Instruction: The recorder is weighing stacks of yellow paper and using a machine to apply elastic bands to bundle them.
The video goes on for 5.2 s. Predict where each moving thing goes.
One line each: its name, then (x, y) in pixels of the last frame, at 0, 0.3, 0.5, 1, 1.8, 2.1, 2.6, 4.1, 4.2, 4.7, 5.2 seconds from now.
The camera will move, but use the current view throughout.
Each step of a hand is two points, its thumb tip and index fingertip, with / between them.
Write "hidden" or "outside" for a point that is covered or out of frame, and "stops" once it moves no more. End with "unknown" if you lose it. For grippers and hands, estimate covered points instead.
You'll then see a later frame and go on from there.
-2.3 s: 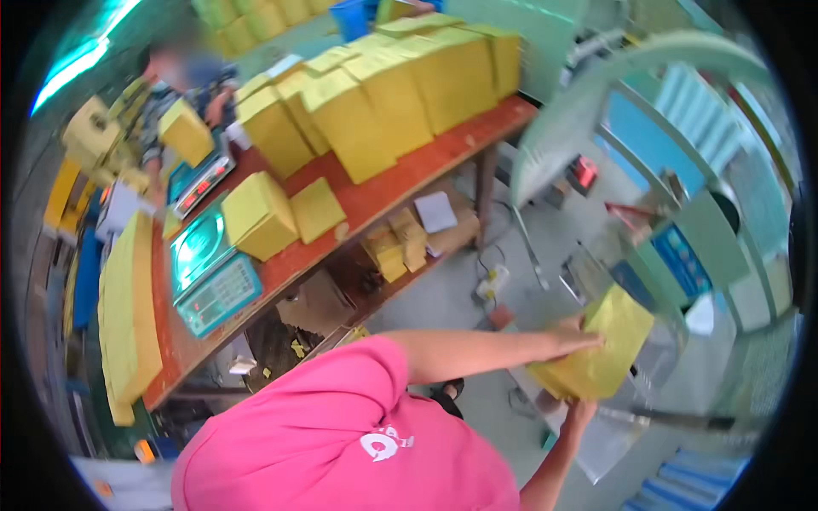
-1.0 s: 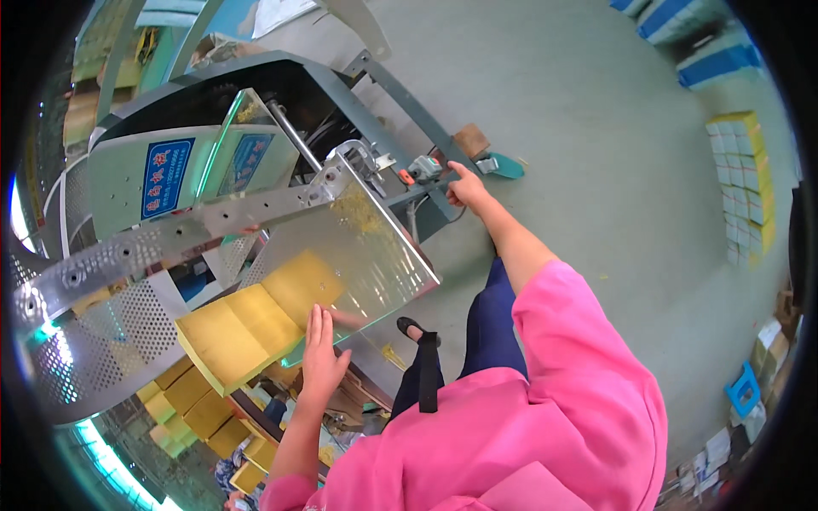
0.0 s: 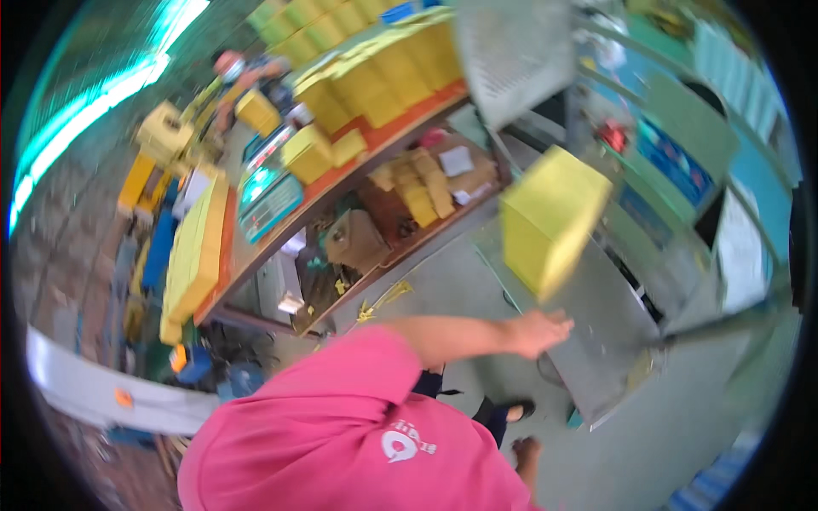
small pile of white paper sheets: (456, 161) (456, 161) (456, 161) (456, 161) (476, 178) (484, 185) (448, 191) (240, 196) (239, 198) (220, 197) (220, 197)
left hand: (539, 344)/(563, 333) (427, 346)/(444, 322) (356, 330)/(358, 321) (340, 240)/(342, 227) (365, 213)/(369, 210) (365, 214)/(368, 211) (367, 210)/(373, 205) (229, 225)/(228, 218) (229, 224)/(229, 218) (243, 188)/(248, 191) (237, 188)/(242, 192)
right hand: (514, 445)/(520, 444) (512, 392)/(515, 393) (481, 340)/(480, 346) (426, 251)/(426, 252) (458, 172)/(469, 169) (467, 170)/(474, 173) (454, 206)/(461, 204) (262, 180)/(267, 182) (261, 178)/(266, 179) (248, 193)/(249, 195) (248, 192)/(249, 194)

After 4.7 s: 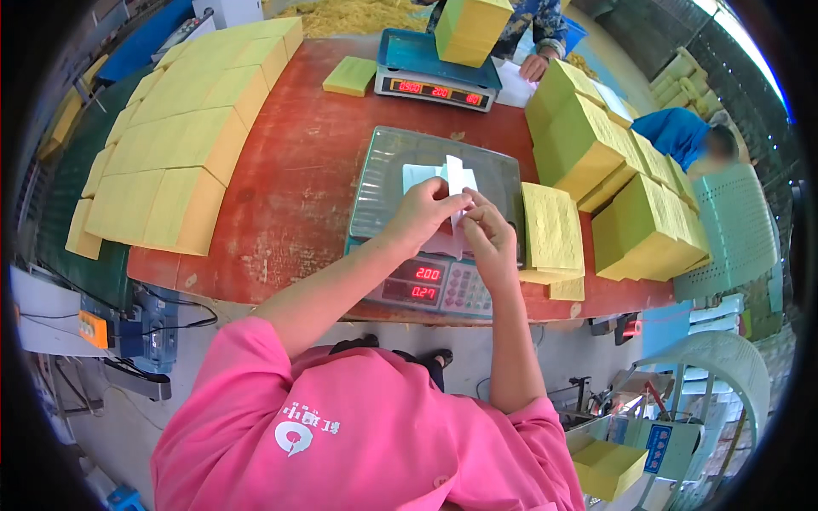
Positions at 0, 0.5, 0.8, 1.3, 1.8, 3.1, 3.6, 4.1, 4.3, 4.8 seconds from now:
stack of yellow paper: (611, 470) (611, 470) (611, 470) (611, 470) (611, 470) (611, 470) (611, 470) (611, 470) (611, 470) (588, 488)
white paper sheet: (452, 189) (454, 186) (455, 200) (410, 148) (428, 193) (630, 457) (622, 460) (625, 460) (629, 473) (594, 489)
white paper sheet: hidden hidden hidden (449, 208) (489, 207) outside (554, 492) (538, 508) outside (550, 484)
left hand: (467, 200)/(460, 204) (460, 190)/(456, 200) (455, 196)/(454, 202) (422, 192)/(414, 189) (413, 212)/(422, 197) (643, 448)/(640, 447) (633, 449)/(645, 440) (633, 451)/(640, 448) (644, 463)/(658, 458) (596, 488)/(611, 481)
right hand: (469, 224)/(464, 222) (471, 222)/(465, 222) (473, 222)/(468, 221) (469, 234)/(490, 237) (522, 251)/(523, 253) outside (541, 501)/(544, 499) (538, 510)/(542, 505) (567, 509)/(563, 508) (561, 480)/(564, 473)

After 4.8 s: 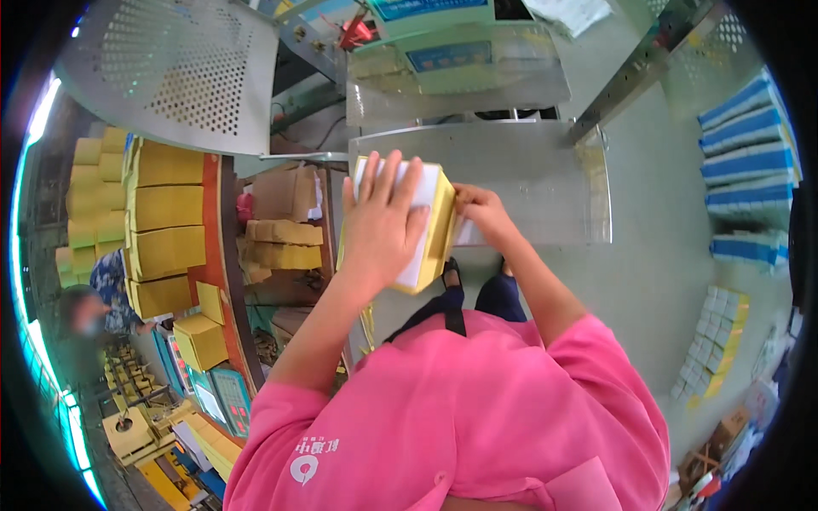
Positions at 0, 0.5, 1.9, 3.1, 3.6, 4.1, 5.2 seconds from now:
stack of yellow paper: (415, 227) (409, 224) (447, 190) (463, 193) (496, 168) (483, 157) (520, 145)
white paper sheet: (412, 220) (369, 210) hidden hidden hidden hidden hidden
white paper sheet: (465, 230) (471, 287) (519, 190) hidden hidden hidden (613, 142)
left hand: (418, 206)/(412, 162) (373, 191)/(374, 150) (367, 169)/(395, 166) (384, 169)/(409, 174) (455, 207)/(448, 190) (457, 204)/(447, 191) (486, 182)/(476, 161)
right hand: (463, 208)/(451, 200) (467, 262)/(462, 273) (532, 203)/(531, 175) (540, 178)/(528, 171) (564, 150)/(558, 138) (558, 147)/(555, 133) (640, 154)/(638, 136)

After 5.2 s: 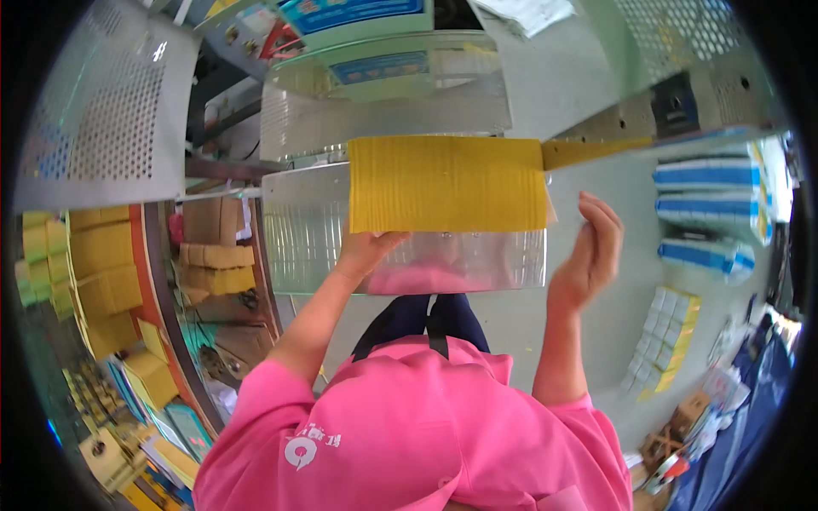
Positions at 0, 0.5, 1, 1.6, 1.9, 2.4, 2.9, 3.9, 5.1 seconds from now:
stack of yellow paper: (447, 184) (463, 182) (448, 184) (416, 216) (417, 215) (412, 213) (414, 214) (418, 217) (428, 151)
white paper sheet: (551, 207) hidden hidden hidden hidden (490, 175) (494, 177) hidden hidden
left hand: (406, 231)/(396, 206) (413, 230)/(399, 199) (404, 230)/(397, 209) (356, 212)/(357, 211) (323, 200)/(345, 209) (318, 205)/(338, 209) (319, 206)/(340, 213) (339, 216)/(364, 203) (363, 159)/(365, 140)
right hand: (582, 225)/(585, 200) (386, 202)/(380, 131) (528, 235)/(543, 202) (487, 213)/(492, 195) (504, 202)/(490, 198) (500, 196)/(488, 197) (510, 195)/(511, 203) (501, 196)/(488, 180) (505, 143)/(487, 129)

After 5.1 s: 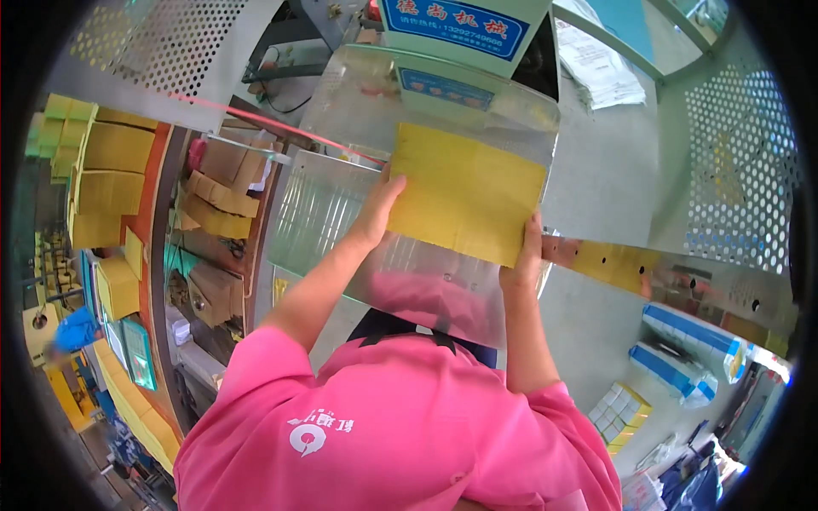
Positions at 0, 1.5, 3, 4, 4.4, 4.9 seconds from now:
stack of yellow paper: (465, 194) (451, 219) (409, 269) (542, 495) outside outside
white paper sheet: hidden (511, 206) (469, 269) (529, 485) (545, 503) outside
left hand: (405, 178)/(412, 157) (379, 198)/(381, 186) (347, 211)/(359, 216) (574, 464)/(565, 461) (600, 495)/(589, 495) (587, 493)/(581, 494)
right hand: (536, 217)/(526, 195) (506, 230)/(504, 228) (473, 289)/(463, 282) (527, 493)/(531, 482) (546, 510)/(549, 504) outside/(562, 510)

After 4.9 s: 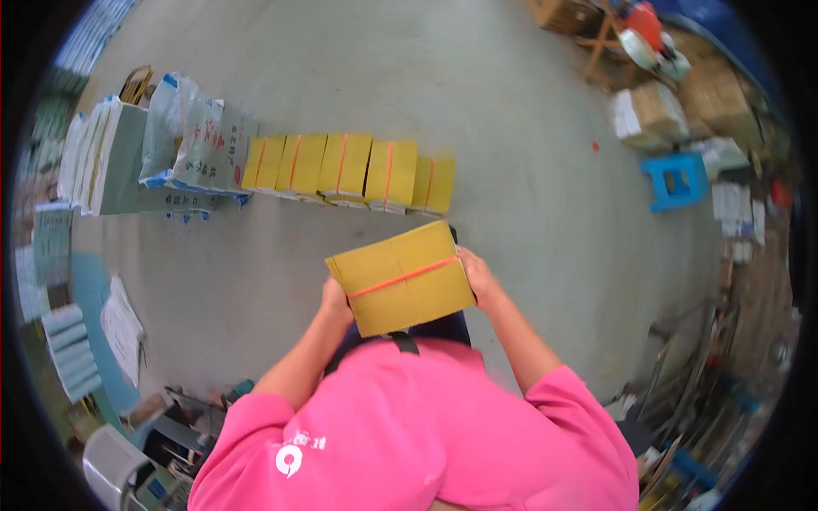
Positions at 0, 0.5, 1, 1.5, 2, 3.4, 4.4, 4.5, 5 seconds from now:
stack of yellow paper: (401, 277) (455, 198) (439, 183) (437, 178) (437, 178) hidden hidden hidden hidden
white paper sheet: (459, 259) (463, 168) (441, 156) (437, 149) hidden hidden hidden hidden hidden
left hand: (344, 262)/(364, 259) (419, 220)/(430, 218) (417, 216)/(425, 215) (394, 225)/(390, 234) (445, 384)/(449, 381) (414, 493)/(415, 487) outside stops
right hand: (460, 246)/(446, 245) (461, 165)/(457, 174) (433, 153)/(430, 161) (444, 148)/(442, 145) (468, 268)/(465, 264) (272, 447)/(271, 444) outside outside outside

